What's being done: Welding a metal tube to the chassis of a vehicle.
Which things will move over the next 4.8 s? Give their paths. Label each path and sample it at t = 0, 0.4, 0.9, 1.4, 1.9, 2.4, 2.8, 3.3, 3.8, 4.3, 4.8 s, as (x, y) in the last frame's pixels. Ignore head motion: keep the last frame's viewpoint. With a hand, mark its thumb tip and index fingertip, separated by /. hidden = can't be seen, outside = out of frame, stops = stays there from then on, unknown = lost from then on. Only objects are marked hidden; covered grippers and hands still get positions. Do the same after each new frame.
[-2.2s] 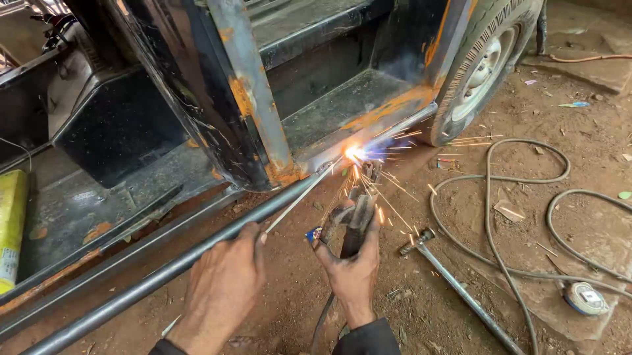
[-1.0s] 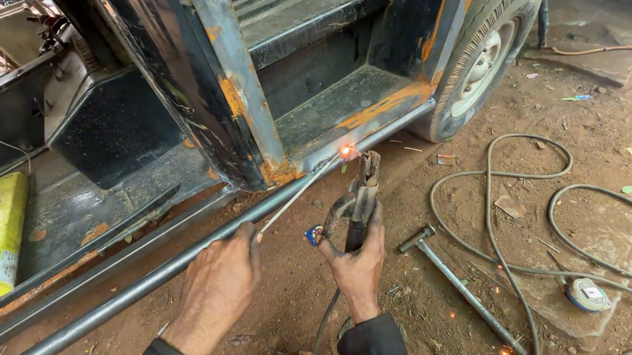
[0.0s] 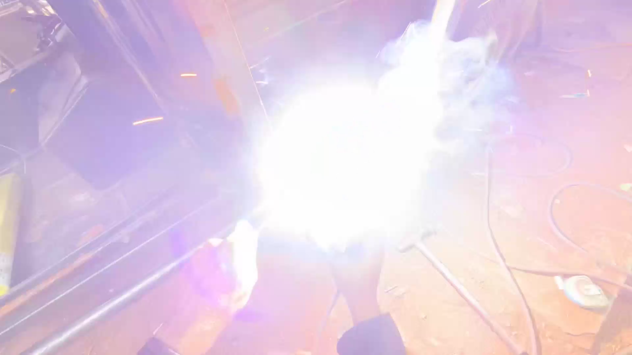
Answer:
black welding electrode holder: (360, 203) (361, 201) (360, 203) (376, 221) (393, 333) (467, 168) (466, 157) (454, 160) (434, 155) (421, 149) (429, 171)
thin grey welding rod: (292, 195) (292, 195) (293, 198) (294, 196) (277, 267) (277, 284) (313, 264) (354, 161) (371, 150) (373, 152) (377, 155)
left hand: (253, 242)/(245, 230) (252, 247)/(244, 235) (250, 246)/(243, 238) (250, 247)/(246, 232) (265, 277)/(251, 280) (260, 300)/(259, 302) (291, 280)/(284, 281) (329, 195)/(327, 195) (355, 174)/(344, 174) (357, 177)/(346, 178) (368, 170)/(358, 170)
right hand: (321, 237)/(377, 201) (321, 235)/(377, 197) (321, 238)/(379, 198) (326, 241)/(389, 209) (411, 324)/(391, 319) (433, 215)/(475, 158) (520, 170)/(486, 129) (412, 195)/(446, 169) (398, 178)/(441, 154) (384, 170)/(429, 146) (394, 188)/(434, 168)

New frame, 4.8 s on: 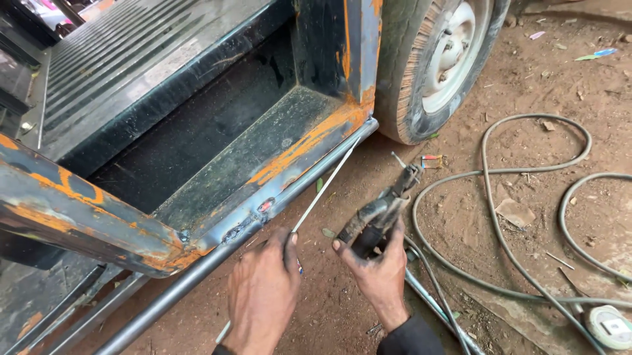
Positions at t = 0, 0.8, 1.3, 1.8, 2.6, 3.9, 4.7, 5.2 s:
black welding electrode holder: (383, 215) (421, 242) (380, 193) (365, 188) (369, 190) (368, 186) (365, 191) (372, 185)
thin grey welding rod: (306, 213) (318, 204) (288, 235) (292, 220) (296, 217) stops
left hand: (289, 240)/(287, 233) (304, 235)/(297, 243) (260, 285)/(257, 277) (267, 264)/(261, 264) (272, 263)/(266, 263) stops
right hand: (338, 246)/(394, 207) (374, 273)/(424, 242) (333, 231)/(392, 187) (320, 223)/(377, 183) (325, 225)/(378, 187) (323, 221)/(377, 184) (322, 221)/(370, 183) (324, 219)/(371, 187)

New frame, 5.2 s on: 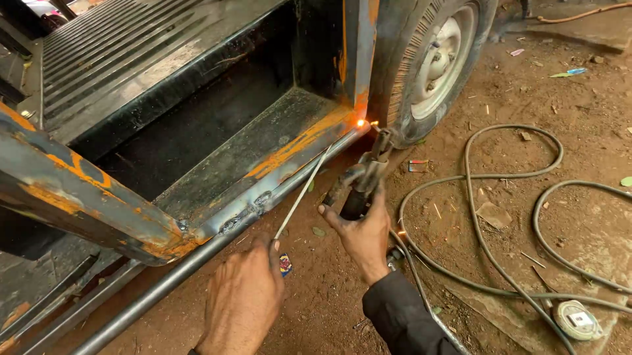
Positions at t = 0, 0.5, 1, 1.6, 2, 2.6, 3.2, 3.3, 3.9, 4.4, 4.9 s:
black welding electrode holder: (366, 177) (361, 179) (358, 182) (368, 179) (362, 177) (356, 184) (354, 189) (352, 185) (346, 193) (368, 198) (385, 221)
thin grey welding rod: (296, 203) (297, 204) (297, 206) (298, 205) (298, 206) (296, 205) (294, 212) (293, 210) (290, 213) (302, 206) (320, 211)
left hand: (273, 249)/(266, 246) (274, 249)/(269, 251) (276, 245)/(270, 259) (274, 249)/(268, 251) (275, 251)/(269, 250) (277, 244)/(269, 257) (270, 253)/(264, 251) (269, 250)/(264, 249) (272, 250)/(263, 255) (268, 250)/(264, 244) (273, 255)/(267, 247)
right hand: (322, 209)/(366, 180) (318, 212)/(366, 178) (315, 214)/(368, 177) (323, 210)/(366, 176) (319, 211)/(368, 178) (318, 212)/(360, 182) (311, 227)/(364, 191) (310, 223)/(362, 188) (308, 220)/(354, 183) (322, 223)/(372, 195) (358, 250)/(385, 218)

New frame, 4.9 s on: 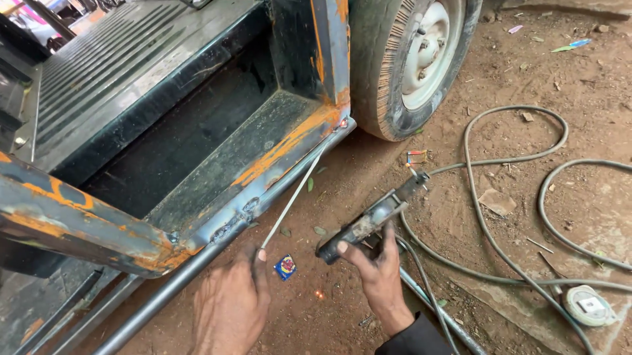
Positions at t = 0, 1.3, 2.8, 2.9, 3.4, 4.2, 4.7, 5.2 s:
black welding electrode holder: (373, 217) outside hidden hidden outside outside outside outside
thin grey welding rod: (284, 212) outside outside stops
left hand: (260, 256)/(255, 248) outside outside outside outside (350, 333)/(347, 324) (356, 348)/(356, 342) outside
right hand: (346, 247)/(375, 214) outside (494, 338)/(479, 320) (488, 335)/(475, 320) outside outside outside outside

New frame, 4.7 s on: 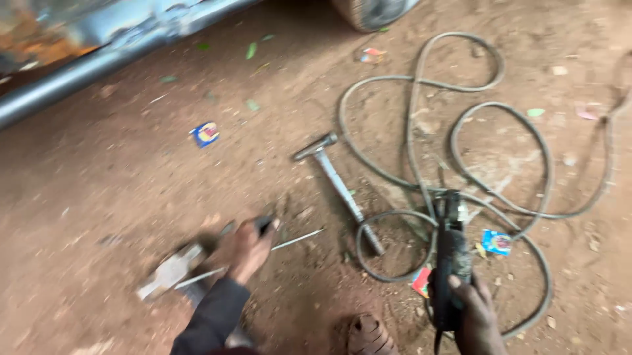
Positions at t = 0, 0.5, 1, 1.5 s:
black welding electrode holder: (451, 261) (439, 253) (391, 215) hidden
left hand: (274, 225)/(274, 221) (272, 262)/(274, 266) (307, 322)/(295, 333) (332, 141)/(306, 157)
right hand: (458, 280)/(448, 266) (443, 266)/(431, 261) (401, 218)/(384, 227) unknown

